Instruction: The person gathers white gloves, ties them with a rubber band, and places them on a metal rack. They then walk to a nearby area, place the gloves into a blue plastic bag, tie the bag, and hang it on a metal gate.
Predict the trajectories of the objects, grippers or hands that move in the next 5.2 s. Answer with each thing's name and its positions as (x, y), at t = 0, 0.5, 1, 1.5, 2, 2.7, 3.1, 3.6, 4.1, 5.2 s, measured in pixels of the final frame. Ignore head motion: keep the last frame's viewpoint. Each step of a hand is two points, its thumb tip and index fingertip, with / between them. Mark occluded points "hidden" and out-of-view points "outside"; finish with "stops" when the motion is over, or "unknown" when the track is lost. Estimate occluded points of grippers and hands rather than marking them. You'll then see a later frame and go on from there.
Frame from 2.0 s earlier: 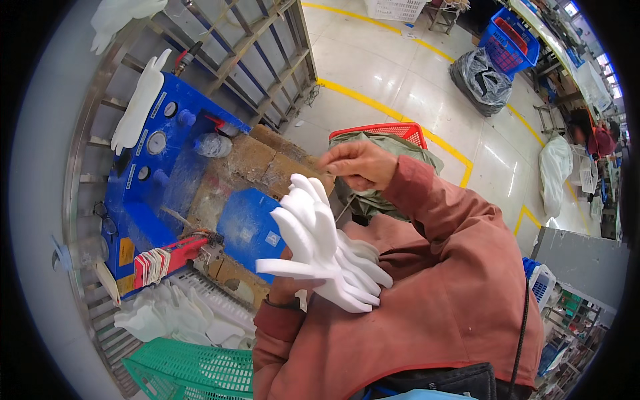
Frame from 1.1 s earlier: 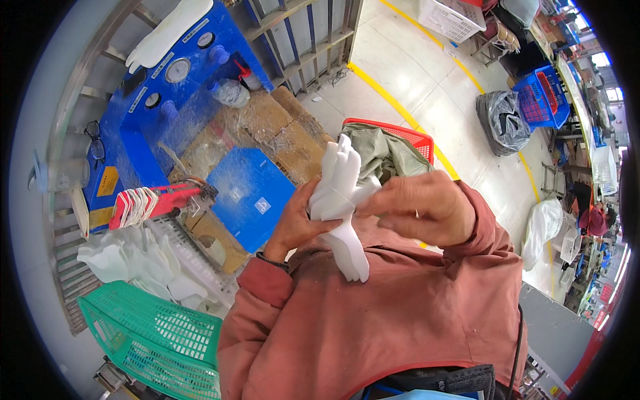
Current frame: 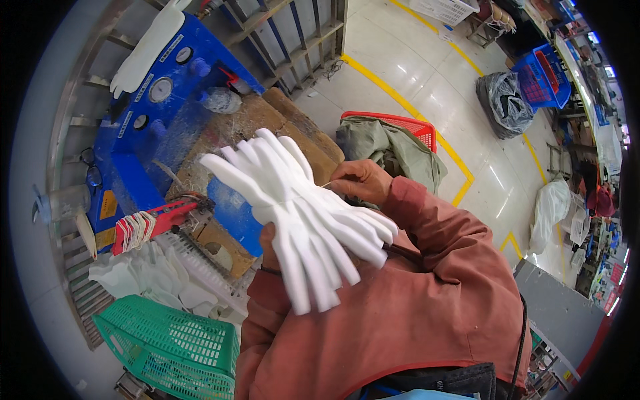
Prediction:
stack of white foam glove-like pieces: (298, 215) (299, 207) (301, 207) (312, 199) (321, 206) (310, 213) (290, 231) (242, 271) (238, 275) (256, 272)
thin rubber band: (320, 187) (301, 183) (293, 197) (307, 199) (312, 194) hidden hidden hidden hidden hidden
left hand: (270, 225)/(299, 199) (273, 219)/(298, 196) (292, 218)/(293, 192) (319, 215)/(301, 183) (310, 212)/(305, 194) (280, 222)/(280, 214) (277, 256)/(286, 239) (261, 284)/(243, 271) (230, 292)/(237, 272) (252, 297)/(258, 278)
right hand: (334, 187)/(333, 188) (319, 172)/(317, 175) (331, 183)/(324, 181) (322, 211)/(303, 176) (326, 210)/(307, 190) (318, 215)/(300, 203) (295, 221)/(289, 236) (235, 259)/(240, 265) (239, 258)/(243, 258) (190, 172)/(195, 164)

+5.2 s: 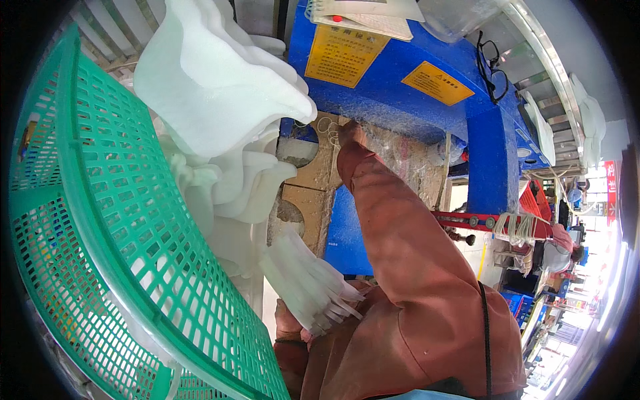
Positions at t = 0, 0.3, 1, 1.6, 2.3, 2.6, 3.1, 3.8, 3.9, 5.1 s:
left hand: (274, 298)/(293, 284) (273, 301)/(294, 287) (295, 297)/(298, 295) (297, 296)/(297, 294) (281, 295)/(300, 281) (278, 295)/(300, 279) (282, 291)/(300, 280) (282, 291)/(300, 280) (289, 291)/(302, 284) (280, 287)/(298, 273)
right hand: (337, 126)/(344, 127) (335, 128)/(343, 129) (353, 133)/(353, 133) (346, 144)/(347, 141) (340, 150)/(350, 151) (341, 152)/(349, 155) (345, 147)/(349, 148) (342, 154)/(350, 153) (346, 158)/(352, 160) (370, 246)/(371, 246)

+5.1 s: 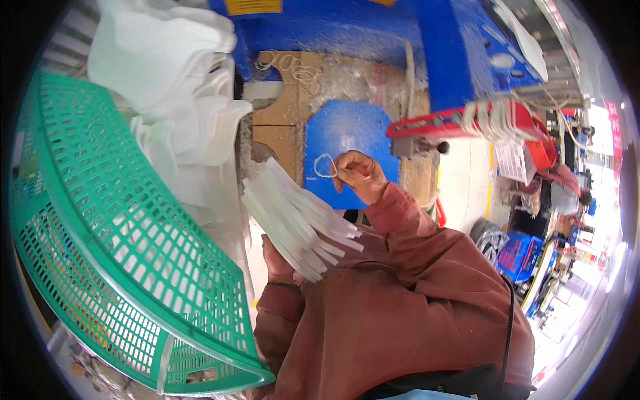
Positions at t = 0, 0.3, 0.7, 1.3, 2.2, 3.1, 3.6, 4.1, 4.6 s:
stack of white foam glove-like pieces: (295, 218) (337, 209) (412, 196) (418, 186) (418, 186) (418, 186) (418, 186) (413, 187) (402, 185)
thin rubber band: (325, 166) (410, 191) (441, 201) (436, 211) (433, 225) (421, 200) (417, 194) (395, 220) (390, 214)
left hand: (260, 230)/(280, 214) (298, 214)/(320, 198) (387, 178)/(399, 176) (398, 181)/(395, 171) (433, 224)/(432, 213) (378, 212)/(367, 203) (398, 229)/(403, 210) (407, 217)/(436, 204) (390, 217)/(422, 206)
right hand: (340, 172)/(341, 172) (421, 195)/(422, 196) (446, 206)/(447, 207) (440, 217)/(439, 217) (442, 227)/(438, 226) (421, 205)/(417, 204) (416, 198)/(412, 197) (396, 223)/(392, 221) (389, 216)/(387, 215)

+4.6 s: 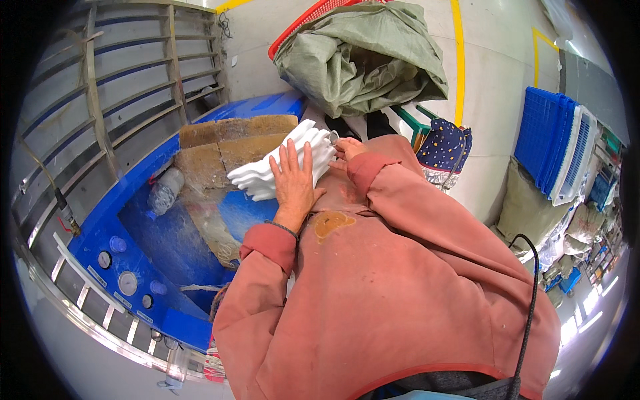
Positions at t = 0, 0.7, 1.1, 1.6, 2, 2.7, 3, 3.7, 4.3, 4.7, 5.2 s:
stack of white foam glove-like pieces: (285, 163) (280, 152) (280, 150) (317, 188) (347, 199) (332, 179) (335, 171) (326, 132) (311, 141) (327, 152) (330, 124)
thin rubber band: (333, 138) (316, 121) (332, 103) (334, 117) (343, 136) (362, 97) (358, 90) (322, 98) (333, 113) (340, 85) (360, 91)
left hand: (322, 189)/(305, 142) (308, 153)/(279, 116) (301, 155)/(274, 115) (322, 249)/(301, 142) (356, 269)/(347, 153) (358, 233)/(326, 137) (358, 211)/(325, 126) (343, 142)/(291, 77) (324, 151)/(265, 100) (340, 171)/(283, 112) (346, 130)/(294, 79)
right hand: (335, 142)/(335, 141) (319, 124)/(318, 126) (336, 108)/(335, 111) (349, 120)/(341, 126) (361, 143)/(348, 146) (382, 70)/(375, 71) (379, 63)/(373, 68) (378, 119)/(368, 113) (365, 119)/(357, 122) (375, 69)/(370, 64) (394, 85)/(386, 92)

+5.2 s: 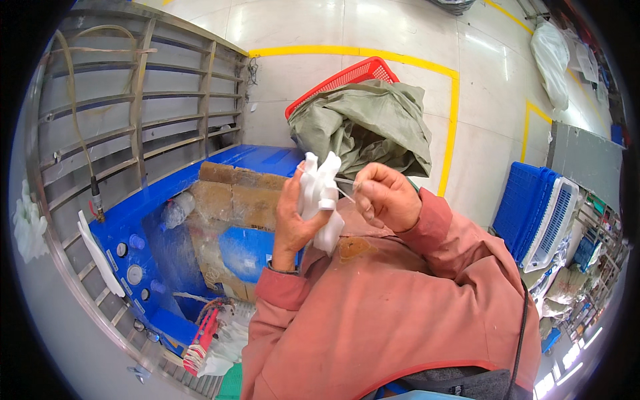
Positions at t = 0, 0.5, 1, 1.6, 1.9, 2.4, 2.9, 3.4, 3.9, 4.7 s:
stack of white foam glove-like pieces: (321, 198) (313, 191) (301, 185) (315, 174) (319, 166) (315, 180) (328, 183) (337, 189) (325, 196) (311, 189)
thin rubber band: (340, 190) (322, 191) (314, 176) (320, 167) (310, 143) (307, 156) (316, 157) (325, 161) (310, 168) (294, 155)
left hand: (330, 206)/(304, 165) (328, 196)/(305, 161) (313, 187)/(291, 159) (325, 168)/(296, 144) (316, 158)/(298, 135) (292, 175)/(290, 152) (306, 182)/(295, 154) (305, 191)/(300, 165) (300, 197)/(286, 180) (276, 182)/(277, 164)
right hand: (360, 189)/(355, 192) (340, 217)/(331, 209) (335, 202)/(328, 198) (321, 218)/(325, 161) (322, 193)/(318, 158) (327, 205)/(316, 167) (350, 203)/(321, 178) (363, 202)/(334, 175) (355, 204)/(328, 176) (344, 180)/(313, 168)

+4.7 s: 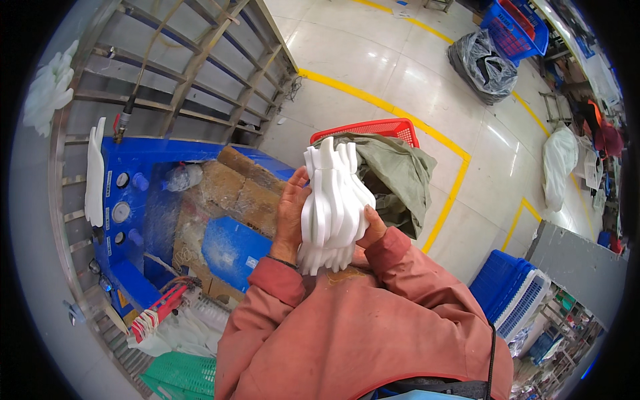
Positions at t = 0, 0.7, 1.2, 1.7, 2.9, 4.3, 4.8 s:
stack of white foam glove-like pieces: (333, 205) (299, 247) (309, 246) (311, 247) (327, 239) (291, 229) (298, 216)
thin rubber band: (330, 170) (302, 239) (311, 229) (310, 236) hidden hidden hidden
left hand: (306, 186)/(310, 172) (313, 285)/(313, 238) (313, 266)/(321, 233) (318, 259)/(325, 235) (332, 251)/(336, 230) (279, 230)/(302, 225) (269, 240)/(282, 217)
right hand: (367, 206)/(338, 189) (325, 238)/(322, 224) (340, 238)/(330, 225) (323, 242)/(321, 236) (328, 278)/(313, 264) (348, 237)/(336, 207) (326, 244)/(327, 191)

